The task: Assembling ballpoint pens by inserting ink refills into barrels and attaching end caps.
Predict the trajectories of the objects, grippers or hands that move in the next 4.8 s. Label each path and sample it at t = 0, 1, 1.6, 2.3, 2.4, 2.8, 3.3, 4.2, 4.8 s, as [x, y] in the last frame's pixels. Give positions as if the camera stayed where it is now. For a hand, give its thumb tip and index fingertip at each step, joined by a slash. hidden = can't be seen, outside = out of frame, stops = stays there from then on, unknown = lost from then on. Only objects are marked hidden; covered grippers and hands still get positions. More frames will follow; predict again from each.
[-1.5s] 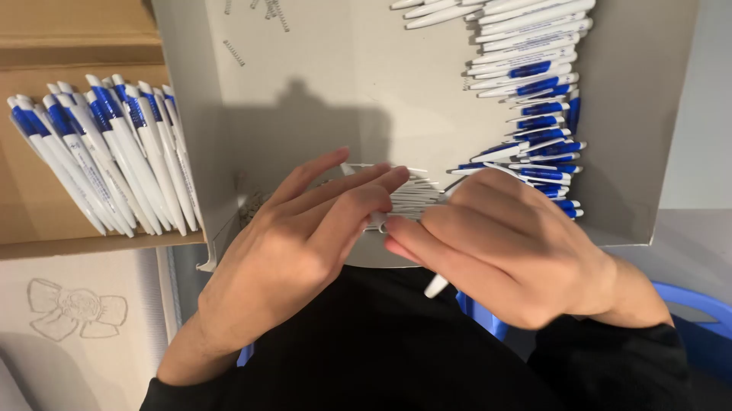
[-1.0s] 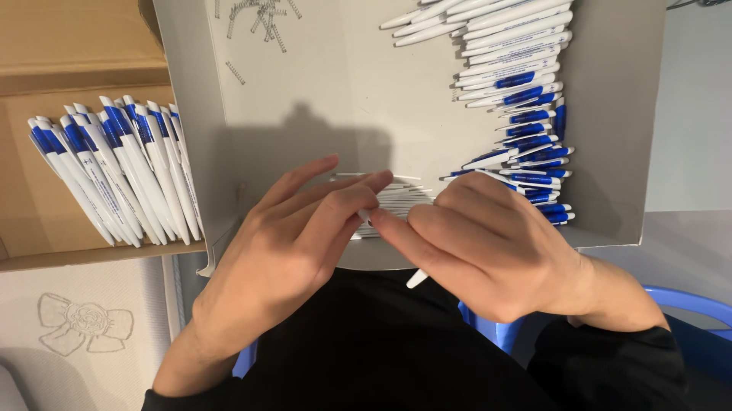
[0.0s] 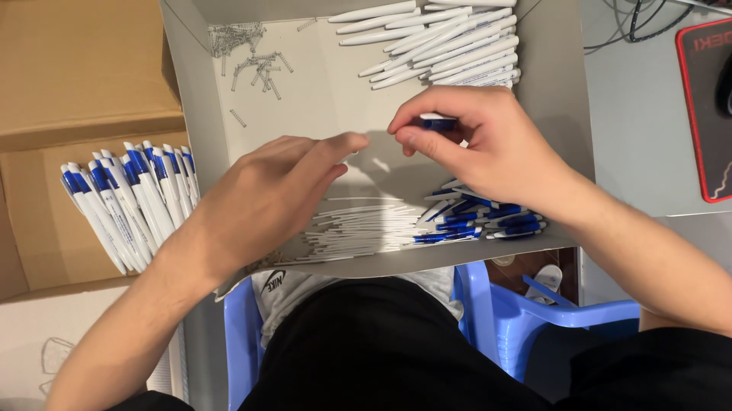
white pen barrel: hidden [328, 155] [341, 157] [349, 167] [350, 166] [347, 167] [349, 168] [336, 152] [355, 163]
blue pen cap with white clip: [437, 122] [436, 136] [438, 139] [434, 151] [436, 148] [433, 139] [432, 134] [415, 137] [405, 158]
left hand: [335, 173]/[358, 143] [349, 163]/[355, 143] [357, 167]/[367, 147] [376, 177]/[377, 160] [376, 176]/[379, 159] [377, 176]/[377, 167] [373, 175]/[385, 161] [360, 156]/[366, 146] [367, 175]/[365, 170]
right hand: [402, 133]/[392, 134] [395, 143]/[389, 144] [399, 140]/[395, 138] [394, 157]/[392, 159] [393, 154]/[390, 158] [398, 157]/[385, 152] [399, 161]/[388, 143] [406, 152]/[400, 128] [390, 174]/[377, 154]

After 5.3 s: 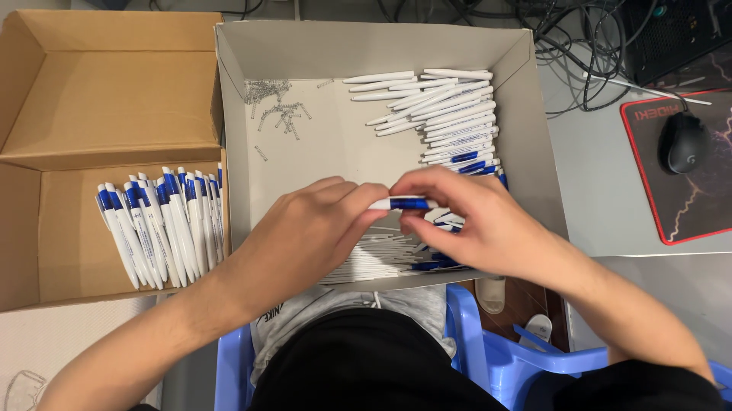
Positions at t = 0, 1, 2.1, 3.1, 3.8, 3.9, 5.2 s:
white pen barrel: [368, 205] [361, 213] [359, 209] [356, 214] stops
blue pen cap with white clip: [411, 203] [396, 206] [402, 201] [394, 211] [395, 201] [397, 205] [395, 209]
left hand: [382, 217]/[381, 205] [353, 217]/[358, 205] [346, 225]/[366, 198] [345, 221]/[360, 207] [346, 220]/[356, 200] [346, 222]/[356, 201] [350, 225]/[358, 206]
right hand: [405, 222]/[394, 190] [394, 209]/[387, 203] [399, 205]/[396, 198] [396, 214]/[408, 225] [387, 223]/[388, 191] [393, 215]/[392, 200] [385, 226]/[387, 200]

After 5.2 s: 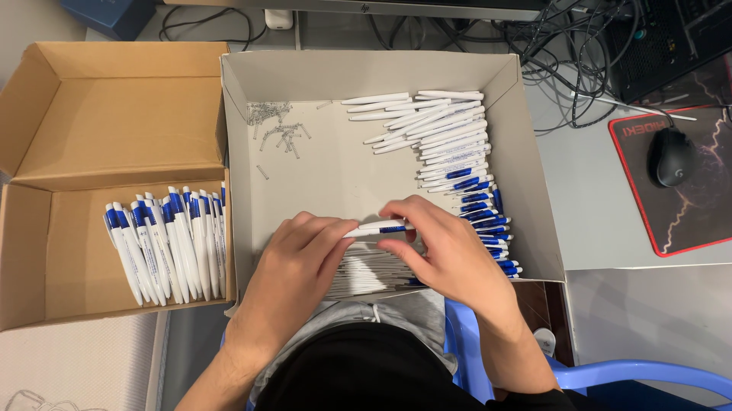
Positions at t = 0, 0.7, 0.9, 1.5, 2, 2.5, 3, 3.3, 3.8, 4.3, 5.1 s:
white pen barrel: [351, 233] [357, 235] [353, 234] [355, 233] [353, 234] [356, 233] [362, 244] [333, 231] [169, 231] [200, 252] hidden
blue pen cap with white clip: [391, 227] [394, 229] [392, 230] [395, 228] [393, 231] [393, 228] [391, 244] [375, 223] [168, 190] [200, 197] hidden
left hand: [348, 243]/[356, 225] [349, 245]/[358, 227] [349, 244]/[358, 228] [350, 243]/[356, 225] [350, 243]/[357, 227] [347, 243]/[355, 226] [348, 253]/[361, 239] [334, 242]/[336, 223] [177, 234]/[164, 229] [203, 233]/[179, 224] [252, 161]/[262, 171]
right hand: [382, 244]/[383, 219] [389, 239]/[387, 223] [388, 238]/[387, 226] [385, 244]/[384, 219] [389, 238]/[387, 226] [377, 256]/[381, 220] [390, 250]/[400, 253] [391, 246]/[391, 202] [461, 209]/[462, 202] [414, 234]/[424, 233] [385, 246]/[382, 238]

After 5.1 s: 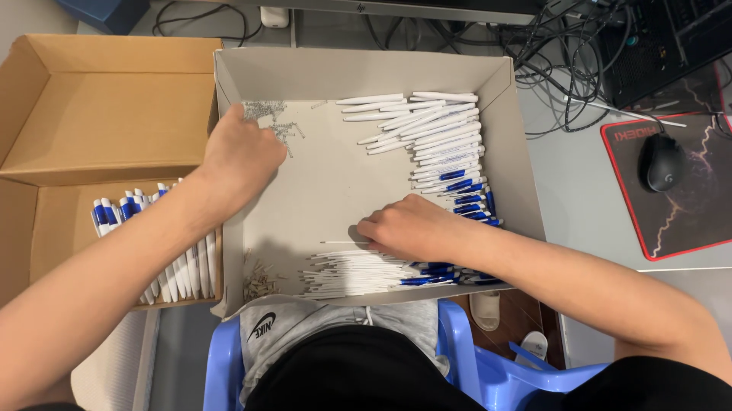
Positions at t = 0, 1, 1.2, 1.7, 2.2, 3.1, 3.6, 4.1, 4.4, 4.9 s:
thin white ink refill: [356, 242] [363, 199] [376, 184] [371, 182] [355, 189] [356, 182] [408, 128] [419, 110] [425, 110] [437, 105]
small metal spring: hidden [329, 165] [330, 169] [329, 177] [342, 188] [343, 180] [376, 140] [411, 96] [416, 94] [427, 88]
white pen barrel: hidden hidden hidden hidden hidden hidden hidden hidden [400, 133] [404, 93]
left hand: [242, 158]/[253, 168] [323, 165]/[321, 168] [323, 168]/[321, 170] [324, 175]/[322, 179] [335, 183]/[331, 188] [344, 178]/[327, 186] [331, 134]/[329, 111] [384, 132]/[379, 123] [408, 133]/[397, 135] [364, 110]/[364, 110]
right hand: [375, 244]/[373, 237] [386, 216]/[385, 213] [395, 195]/[390, 195] [394, 190]/[396, 195] [380, 191]/[375, 196] [370, 187]/[365, 187] [411, 131]/[407, 136] [427, 121]/[420, 129] [429, 121]/[424, 127] [442, 115]/[435, 124]

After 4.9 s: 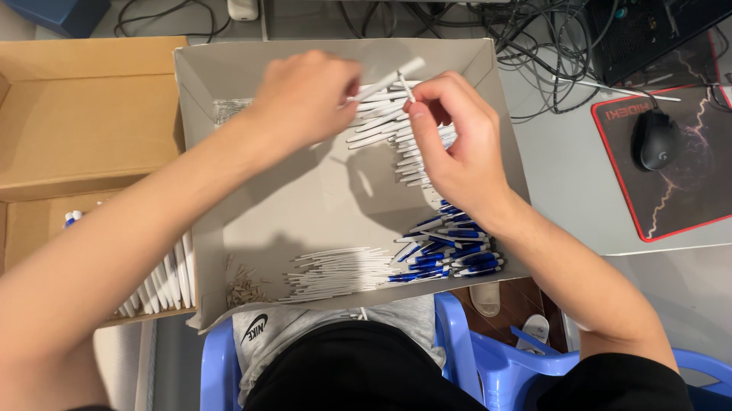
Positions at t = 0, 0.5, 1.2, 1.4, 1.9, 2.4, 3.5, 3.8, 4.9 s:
thin white ink refill: [409, 94] [379, 151] [400, 212] [394, 216] [380, 222] hidden hidden hidden hidden
small metal spring: [400, 75] [367, 144] [378, 215] [374, 218] hidden hidden hidden hidden hidden
white pen barrel: [383, 82] [306, 214] [319, 223] [321, 223] [327, 227] [322, 241] [310, 253] [299, 249] [262, 234]
left hand: [342, 102]/[343, 102] [292, 245]/[288, 234] [275, 236]/[282, 225] [278, 234]/[285, 224] [284, 237]/[289, 228] [298, 253]/[311, 234] [311, 269]/[306, 256] [297, 258]/[298, 239] [261, 250]/[257, 263]
right hand: [418, 105]/[411, 114] [384, 156]/[381, 161] [410, 214]/[401, 215] [406, 214]/[396, 214] [399, 219]/[388, 214] [385, 248]/[349, 232] [324, 276]/[309, 252] [407, 204]/[402, 189] [404, 198]/[389, 177]

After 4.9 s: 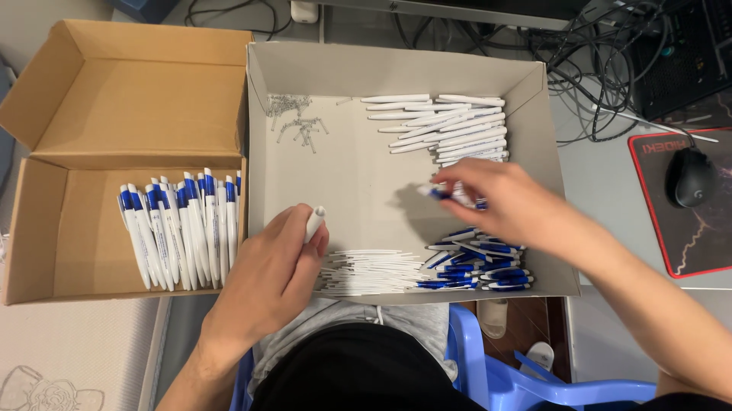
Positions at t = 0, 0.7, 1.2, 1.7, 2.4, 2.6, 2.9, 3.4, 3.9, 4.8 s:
white pen barrel: [312, 226] [281, 224] [262, 219] [270, 220] [358, 203] [352, 206] [356, 211] [360, 213] [364, 214] [366, 263]
blue pen cap with white clip: [448, 194] [317, 221] [297, 211] [305, 212] [390, 217] [385, 219] [388, 224] [386, 227] [390, 231] [418, 235]
small beige click piece: hidden hidden hidden hidden [420, 204] [418, 205] [404, 219] [398, 226] [399, 229] [407, 229]
left hand: [311, 242]/[305, 253] [327, 236]/[307, 214] [305, 220]/[289, 207] [310, 225]/[296, 213] [385, 232]/[353, 224] [381, 236]/[359, 226] [384, 239]/[367, 230] [382, 241]/[360, 233] [377, 244]/[358, 235] [370, 276]/[357, 273]
right hand: [445, 207]/[432, 185] [342, 235]/[326, 219] [301, 253]/[291, 256] [352, 231]/[350, 231] [424, 208]/[420, 203] [424, 209]/[419, 205] [411, 224]/[409, 220] [404, 234]/[401, 228] [389, 237]/[390, 228] [412, 240]/[405, 229]

